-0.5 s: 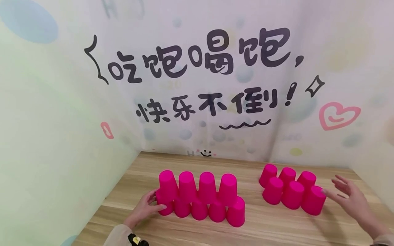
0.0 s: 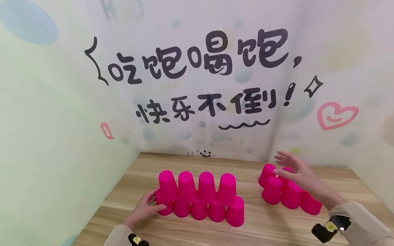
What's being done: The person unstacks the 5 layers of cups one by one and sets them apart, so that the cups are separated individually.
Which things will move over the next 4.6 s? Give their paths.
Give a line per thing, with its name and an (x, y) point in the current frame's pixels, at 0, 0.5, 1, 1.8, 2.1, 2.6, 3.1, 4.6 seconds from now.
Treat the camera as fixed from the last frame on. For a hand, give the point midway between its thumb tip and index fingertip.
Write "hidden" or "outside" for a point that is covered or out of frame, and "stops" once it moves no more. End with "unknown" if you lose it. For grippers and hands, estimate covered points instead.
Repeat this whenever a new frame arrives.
pink plastic cup: (227, 189) (227, 189) (227, 189) (228, 187) (243, 177) (295, 180) (321, 205) (324, 220)
right hand: (275, 162) (231, 176) (226, 187) (229, 182) (245, 174) (297, 177) (323, 202) (333, 200)

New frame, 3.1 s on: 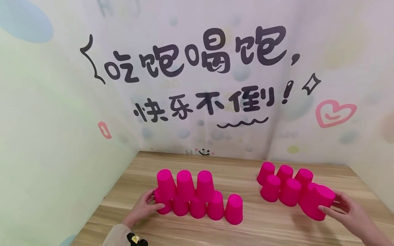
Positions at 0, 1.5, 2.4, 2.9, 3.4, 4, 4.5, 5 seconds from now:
pink plastic cup: (318, 203) (322, 217) stops
pink plastic cup: (205, 185) (205, 185) (205, 185) (205, 185) (205, 186) (231, 177) (274, 183) (295, 204)
right hand: (321, 199) (331, 198) (246, 171) (209, 175) (204, 181) (234, 172) (277, 177) (297, 198)

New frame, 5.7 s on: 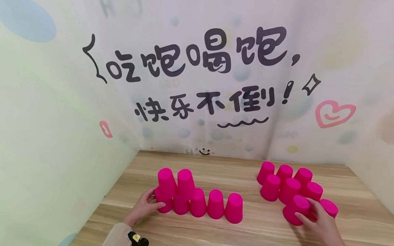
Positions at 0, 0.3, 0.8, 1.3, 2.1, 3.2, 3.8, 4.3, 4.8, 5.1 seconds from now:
pink plastic cup: (186, 184) (186, 184) (186, 184) (186, 184) (186, 184) (186, 184) (192, 177) (225, 171) (263, 185) (271, 200)
right hand: (298, 205) (299, 205) (299, 204) (303, 198) (259, 164) (185, 178) (194, 172) (226, 168) (265, 181) (274, 193)

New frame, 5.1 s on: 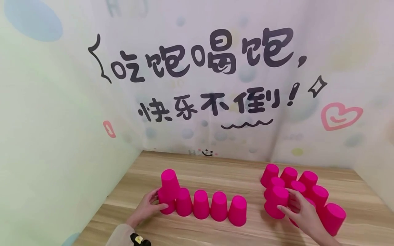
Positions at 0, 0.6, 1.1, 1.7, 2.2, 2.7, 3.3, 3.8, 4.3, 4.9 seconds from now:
pink plastic cup: (276, 203) (279, 209) (281, 208) (282, 209) (285, 206) stops
pink plastic cup: (171, 184) (171, 184) (171, 184) (171, 184) (171, 184) (171, 184) (171, 183) (171, 182) (204, 150) (245, 156)
right hand: (279, 197) (280, 205) (283, 205) (287, 202) (280, 179) (220, 168) (170, 177) (170, 178) (205, 148) (246, 154)

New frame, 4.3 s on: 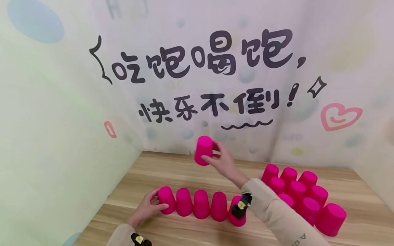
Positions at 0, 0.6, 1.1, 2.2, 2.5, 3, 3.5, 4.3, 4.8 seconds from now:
pink plastic cup: (204, 150) (245, 157) (247, 169) (250, 176) (251, 175) (252, 175) stops
right hand: (205, 149) (246, 154) (249, 166) (252, 174) stops

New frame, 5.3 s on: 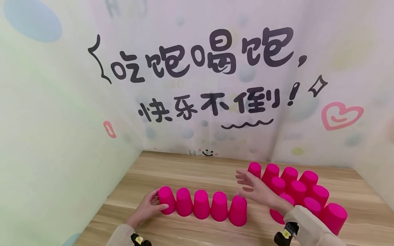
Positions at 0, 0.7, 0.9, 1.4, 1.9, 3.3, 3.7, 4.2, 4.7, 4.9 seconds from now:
pink plastic cup: (238, 210) (238, 210) (241, 203) (250, 187) (253, 188) stops
right hand: (235, 181) (238, 205) (241, 198) (251, 184) (254, 185) (258, 186) (257, 171) (228, 178) (216, 199) (217, 198)

